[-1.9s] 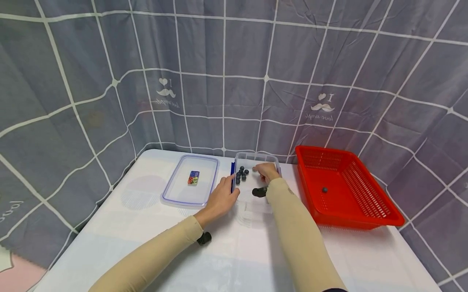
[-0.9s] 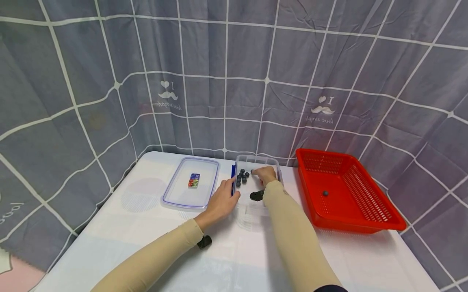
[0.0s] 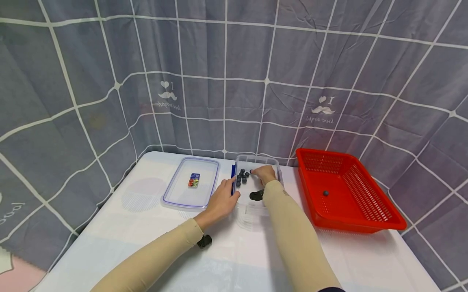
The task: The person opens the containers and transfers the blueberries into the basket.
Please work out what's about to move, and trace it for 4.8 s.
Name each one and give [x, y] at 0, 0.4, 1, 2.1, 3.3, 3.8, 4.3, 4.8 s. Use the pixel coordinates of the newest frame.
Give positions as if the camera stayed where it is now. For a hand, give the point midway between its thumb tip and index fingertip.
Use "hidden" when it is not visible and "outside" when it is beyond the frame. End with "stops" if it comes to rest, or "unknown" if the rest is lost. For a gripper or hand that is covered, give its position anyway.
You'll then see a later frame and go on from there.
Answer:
blueberry: [252, 172] [252, 168] [257, 161] [306, 156] [321, 188] stops
right hand: [253, 174] [252, 169] [256, 161] [305, 156] [327, 184] [315, 169] [304, 157] [286, 152]

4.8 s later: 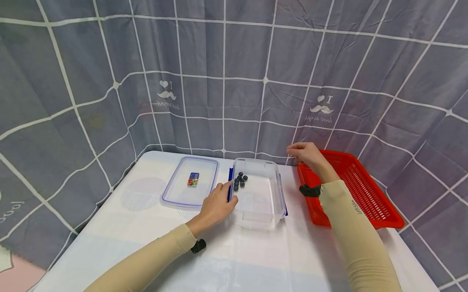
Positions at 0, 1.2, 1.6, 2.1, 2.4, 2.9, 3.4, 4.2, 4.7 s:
right hand: [285, 151] [243, 176] [240, 181] [238, 187] stops

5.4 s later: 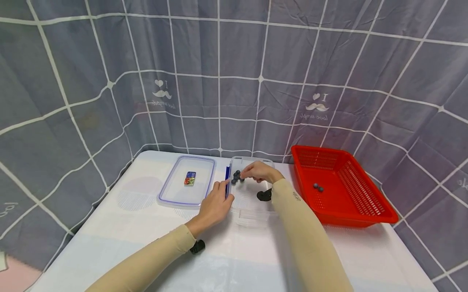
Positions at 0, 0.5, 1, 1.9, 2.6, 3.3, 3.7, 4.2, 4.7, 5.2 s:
blueberry: [239, 176] [248, 164] [272, 152] [311, 169] [318, 188] [313, 197] stops
right hand: [238, 176] [248, 165] [272, 152] [311, 170] [320, 189] [313, 178] [300, 166] [280, 161] [259, 159] [246, 162]

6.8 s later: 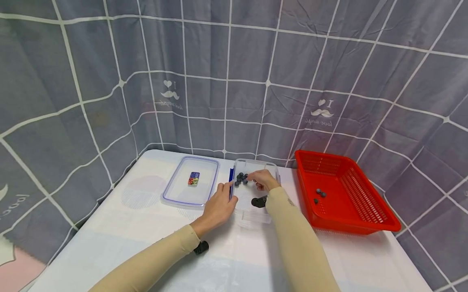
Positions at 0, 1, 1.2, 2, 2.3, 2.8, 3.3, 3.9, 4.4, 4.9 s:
blueberry: [245, 182] [245, 182] [246, 182] [245, 182] [244, 182] [244, 172] [248, 166] [264, 163] [283, 167] [304, 174]
right hand: [245, 178] [244, 182] [244, 182] [244, 182] [243, 182] [242, 173] [247, 167] [263, 164] [283, 168] [302, 175]

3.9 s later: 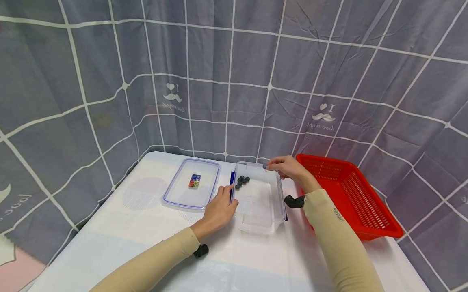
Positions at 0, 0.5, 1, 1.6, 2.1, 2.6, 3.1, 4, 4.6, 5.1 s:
blueberry: [265, 166] [284, 170] [305, 177] [321, 187] [325, 190] [324, 199] stops
right hand: [265, 167] [284, 171] [303, 178] [320, 189] [324, 193] [319, 187] [305, 177] [270, 170] [249, 171] [243, 177]

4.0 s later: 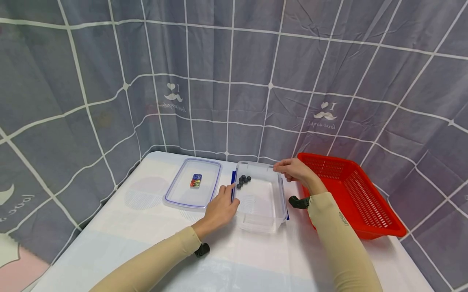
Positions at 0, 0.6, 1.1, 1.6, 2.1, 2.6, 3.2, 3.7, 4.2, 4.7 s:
blueberry: [239, 186] [239, 186] [239, 186] [239, 186] [239, 186] [239, 186] [239, 189] [239, 188] [240, 184] [248, 177]
right hand: [271, 170] [250, 171] [244, 176] [240, 182] [239, 186] [238, 188] [237, 189] [238, 189] [240, 185] [248, 178]

